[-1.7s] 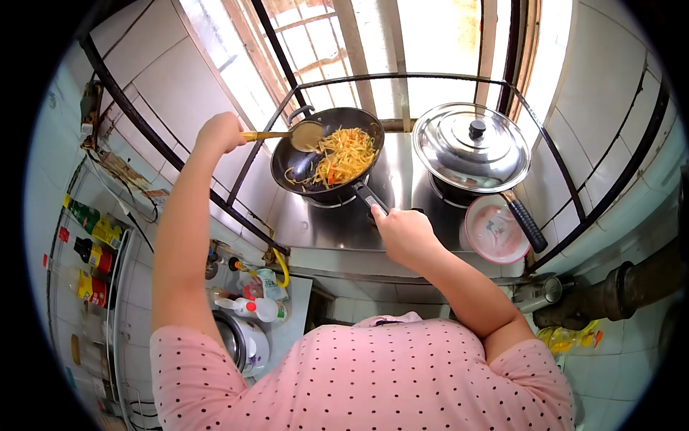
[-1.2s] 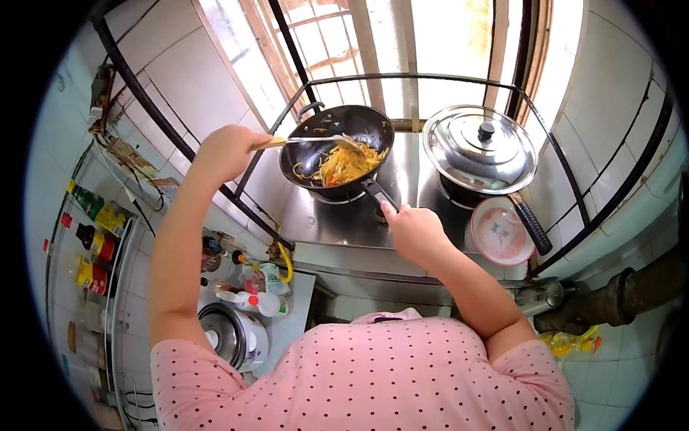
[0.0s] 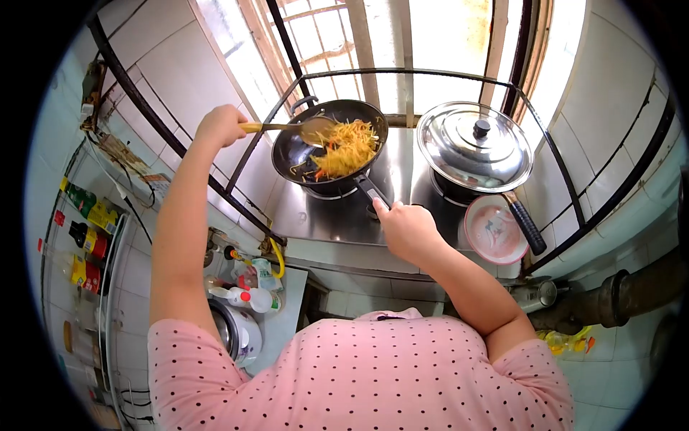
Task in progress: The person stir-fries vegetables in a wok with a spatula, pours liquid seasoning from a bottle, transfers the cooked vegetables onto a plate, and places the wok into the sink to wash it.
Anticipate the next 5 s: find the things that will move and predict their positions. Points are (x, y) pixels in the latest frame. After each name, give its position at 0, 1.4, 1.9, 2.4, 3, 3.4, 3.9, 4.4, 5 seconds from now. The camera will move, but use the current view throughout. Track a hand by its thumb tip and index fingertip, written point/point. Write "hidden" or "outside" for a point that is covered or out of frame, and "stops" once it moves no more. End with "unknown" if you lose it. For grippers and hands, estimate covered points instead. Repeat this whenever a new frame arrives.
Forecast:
metal spatula with wooden handle: (281, 127) (294, 177) (298, 180) (300, 181) (300, 180) (295, 191) (298, 197) stops
orange gas valve handle: (233, 253) (233, 253) (233, 253) (233, 253) (233, 253) (233, 253) (233, 253) (233, 253) (248, 244)
left hand: (243, 133)/(243, 127) (274, 225)/(279, 201) (276, 225)/(282, 200) (283, 235)/(284, 209) (284, 227)/(286, 205) (288, 234)/(271, 212) (262, 315)/(254, 302) (254, 356)/(250, 348) (261, 362)/(257, 356)
right hand: (395, 228)/(380, 200) (386, 235)/(379, 202) (385, 234)/(377, 202) (393, 229)/(379, 201) (390, 230)/(378, 200) (367, 240)/(359, 208) (260, 305)/(248, 293) (238, 270)/(243, 261) (246, 250)/(251, 251)

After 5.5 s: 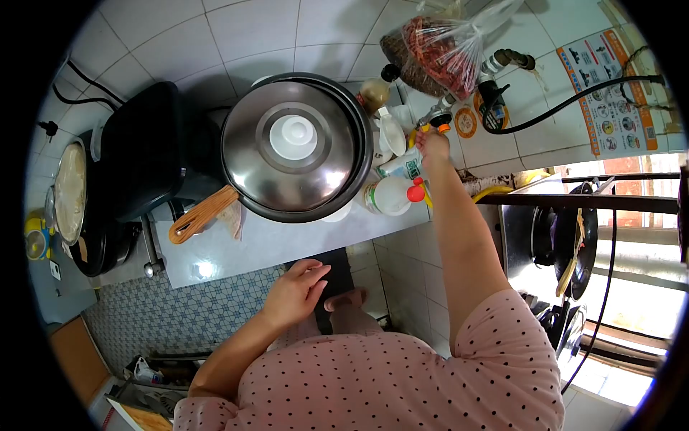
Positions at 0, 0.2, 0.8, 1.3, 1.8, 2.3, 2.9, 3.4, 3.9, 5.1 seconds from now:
metal spatula with wooden handle: (568, 269) (568, 269) (568, 269) (579, 265) (612, 248) (593, 246) (591, 252) (606, 249) (595, 219) (607, 263)
left hand: (324, 284)/(328, 269) (324, 287)/(327, 272) (371, 306)/(378, 289) (572, 310)/(586, 285) (635, 284)/(633, 274) (597, 274)/(598, 265) (601, 280)/(600, 269) (634, 271)/(634, 262) (622, 235)/(619, 231) (643, 283)/(639, 276)
right hand: (430, 125)/(419, 128) (431, 126)/(420, 128) (459, 203)/(452, 203) (551, 358)/(553, 357) (549, 356)/(566, 346) stops

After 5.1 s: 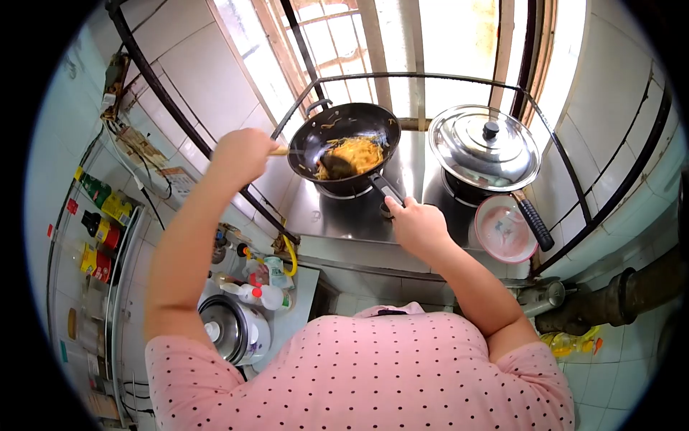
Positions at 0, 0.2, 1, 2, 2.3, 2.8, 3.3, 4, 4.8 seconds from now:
metal spatula with wooden handle: (306, 154) (299, 140) (296, 123) (299, 146) (309, 175) (295, 159) (307, 176) (320, 142) (285, 144)
left hand: (260, 150)/(266, 148) (265, 131)/(262, 132) (265, 119)/(258, 117) (269, 197)/(270, 173) (288, 223)/(287, 201) (285, 219)/(280, 196) (287, 220)/(285, 199) (287, 169)/(292, 152) (226, 160)/(241, 145)

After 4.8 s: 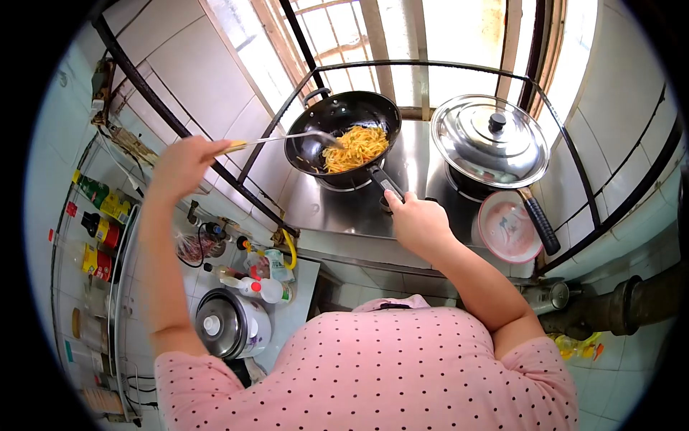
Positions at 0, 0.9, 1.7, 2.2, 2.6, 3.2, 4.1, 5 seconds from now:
metal spatula with wooden handle: (274, 139) (323, 125) (287, 122) (298, 117) (322, 161) (323, 166) (323, 166) (301, 154)
pink and white plate: (511, 226) (511, 226) (511, 226) (511, 226) (511, 226) (509, 261) (552, 398) (386, 97)
left hand: (214, 158)/(229, 142) (292, 119)/(299, 123) (232, 118)/(251, 111) (255, 140)/(261, 128) (303, 198)/(305, 174) (370, 257)/(384, 251) (462, 373)/(476, 376) (279, 170)/(279, 172)
right hand: (406, 220)/(393, 194) (406, 220)/(392, 194) (397, 222)/(393, 194) (408, 226)/(419, 195) (494, 250)/(485, 250) (498, 289)/(492, 280) (515, 410)/(516, 397) (422, 121)/(408, 123)

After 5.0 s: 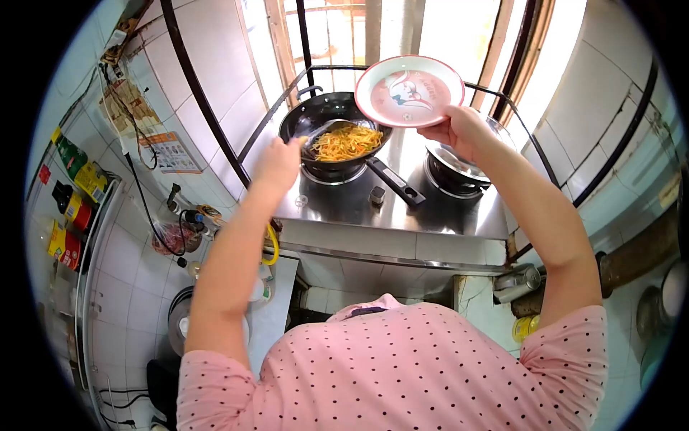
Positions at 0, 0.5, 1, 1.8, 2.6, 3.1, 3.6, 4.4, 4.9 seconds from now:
metal spatula with wooden handle: (311, 137) (286, 123) (317, 153) (312, 146) (310, 103) (316, 76) (294, 89) (310, 100) (299, 132)
pink and white plate: (410, 92) (411, 81) (413, 76) (409, 87) (371, 88) (378, 88) (398, 93) (408, 86) (411, 81)
left hand: (297, 146)/(292, 150) (261, 83)/(258, 93) (300, 154)/(301, 155) (296, 162)/(291, 156) (279, 128)/(278, 112) (271, 119)/(280, 93) (252, 84)/(255, 85) (286, 76)/(287, 81) (266, 119)/(269, 122)
right hand: (441, 114)/(425, 115) (435, 91)/(423, 99) (436, 86)/(426, 92) (426, 92)/(421, 97) (386, 99)/(378, 103) (394, 100)/(386, 103) (413, 103)/(405, 105) (427, 93)/(417, 97) (431, 88)/(421, 92)

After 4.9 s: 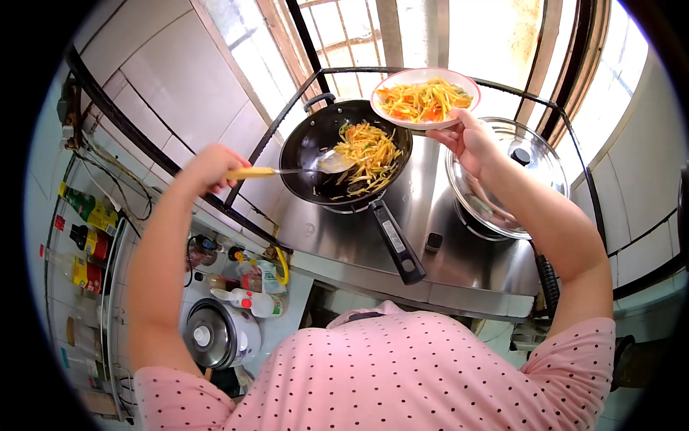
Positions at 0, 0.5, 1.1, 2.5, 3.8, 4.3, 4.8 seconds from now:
metal spatula with wooden handle: (286, 171) (324, 180) (293, 174) (265, 180) (319, 177) (320, 181) (287, 176)
pink and white plate: (425, 99) (424, 99) (417, 124) (429, 117) (420, 112) (416, 118) (404, 136)
left hand: (238, 168)/(247, 168) (301, 198)/(304, 193) (262, 205)/(266, 191) (214, 161)/(223, 162) (289, 193)/(296, 190) (298, 201)/(304, 195) (258, 212)/(263, 197)
right hand: (454, 109)/(441, 113) (453, 109)/(442, 113) (441, 130)/(433, 133) (456, 133)/(447, 134) (451, 120)/(441, 124) (448, 127)/(439, 131) (433, 141)/(425, 145)

